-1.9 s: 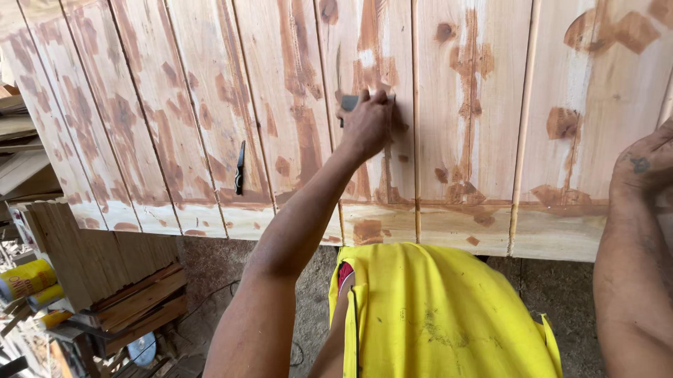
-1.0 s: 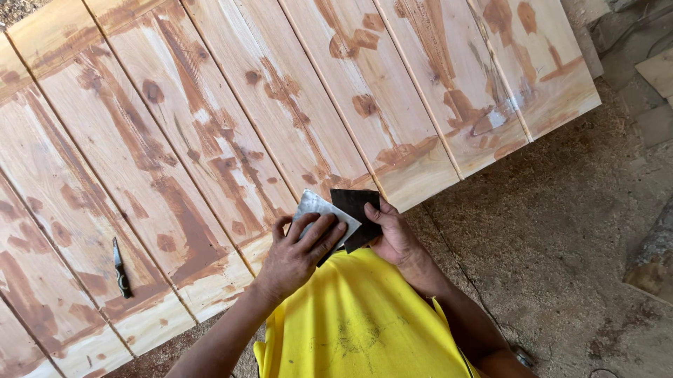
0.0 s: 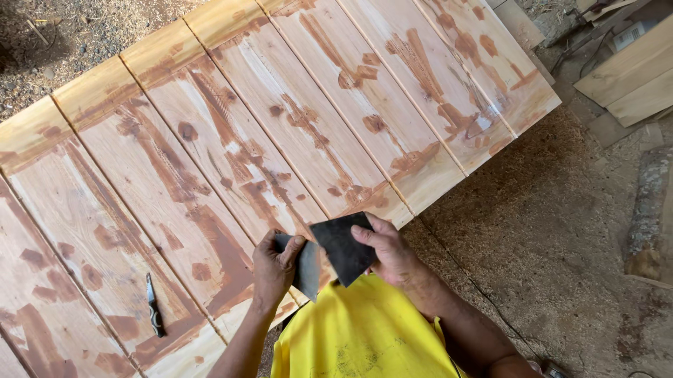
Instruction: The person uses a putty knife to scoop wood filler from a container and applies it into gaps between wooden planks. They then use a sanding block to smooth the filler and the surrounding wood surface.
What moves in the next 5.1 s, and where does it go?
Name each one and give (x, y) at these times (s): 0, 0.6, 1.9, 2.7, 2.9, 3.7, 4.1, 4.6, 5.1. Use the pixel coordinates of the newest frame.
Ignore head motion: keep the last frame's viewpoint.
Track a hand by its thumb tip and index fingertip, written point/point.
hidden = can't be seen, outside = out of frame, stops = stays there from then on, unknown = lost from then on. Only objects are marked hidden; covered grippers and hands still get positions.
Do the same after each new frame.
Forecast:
gray tapered metal scraper: (300, 265) (279, 280) hidden (332, 297) (335, 292) (294, 365) outside outside outside
dark rectangular metal scraper: (346, 247) (349, 278) (403, 188) (402, 179) (401, 178) (388, 185) (330, 223) outside outside
left hand: (302, 234)/(294, 243) (295, 257)/(267, 256) (328, 307)/(325, 291) (350, 297)/(330, 276) (356, 295)/(337, 273) (297, 365)/(281, 353) outside/(248, 370) outside outside
right hand: (354, 228)/(342, 222) (349, 261)/(346, 252) (408, 195)/(397, 185) (415, 189)/(394, 178) (416, 188)/(397, 178) (391, 194)/(384, 179) (331, 224)/(330, 218) outside outside

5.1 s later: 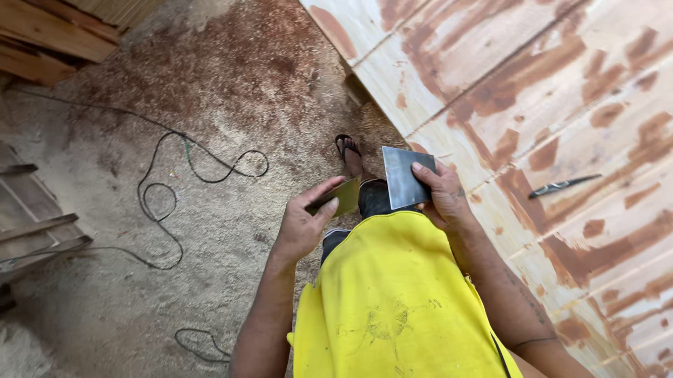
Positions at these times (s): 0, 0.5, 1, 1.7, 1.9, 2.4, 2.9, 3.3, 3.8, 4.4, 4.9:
gray tapered metal scraper: (339, 197) (267, 87) outside outside outside outside outside outside outside outside outside
dark rectangular metal scraper: (409, 177) (336, 81) outside outside outside outside outside outside outside outside outside
left hand: (338, 204)/(344, 183) (268, 83)/(267, 61) outside outside outside outside outside outside outside outside outside
right hand: (414, 168)/(408, 163) (338, 71)/(337, 68) outside outside outside outside outside outside outside outside outside

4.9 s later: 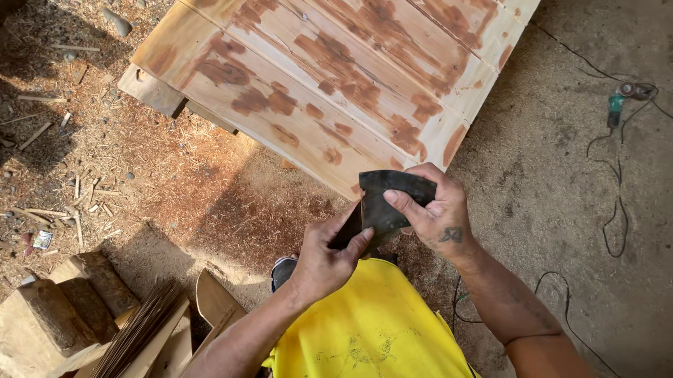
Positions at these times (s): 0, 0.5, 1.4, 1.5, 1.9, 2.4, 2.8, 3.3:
gray tapered metal scraper: (349, 226) (345, 196) (329, 188) (338, 188) (355, 253) (336, 239) (355, 219) (238, 155)
dark rectangular metal scraper: (394, 203) (413, 162) (381, 219) (381, 213) (386, 179) (394, 186) (386, 156) (466, 159)
left hand: (371, 234)/(374, 201) (356, 231)/(366, 193) (309, 151)/(312, 168) (320, 155)/(321, 174) (354, 220)/(331, 230) (358, 210)/(314, 207) (362, 196)/(338, 200) (232, 151)/(227, 147)
right hand: (392, 197)/(400, 186) (426, 155)/(432, 148) (377, 193)/(368, 201) (368, 191)/(363, 202) (378, 165)/(374, 154) (374, 187)/(365, 166) (373, 150)/(370, 131) (454, 149)/(467, 139)

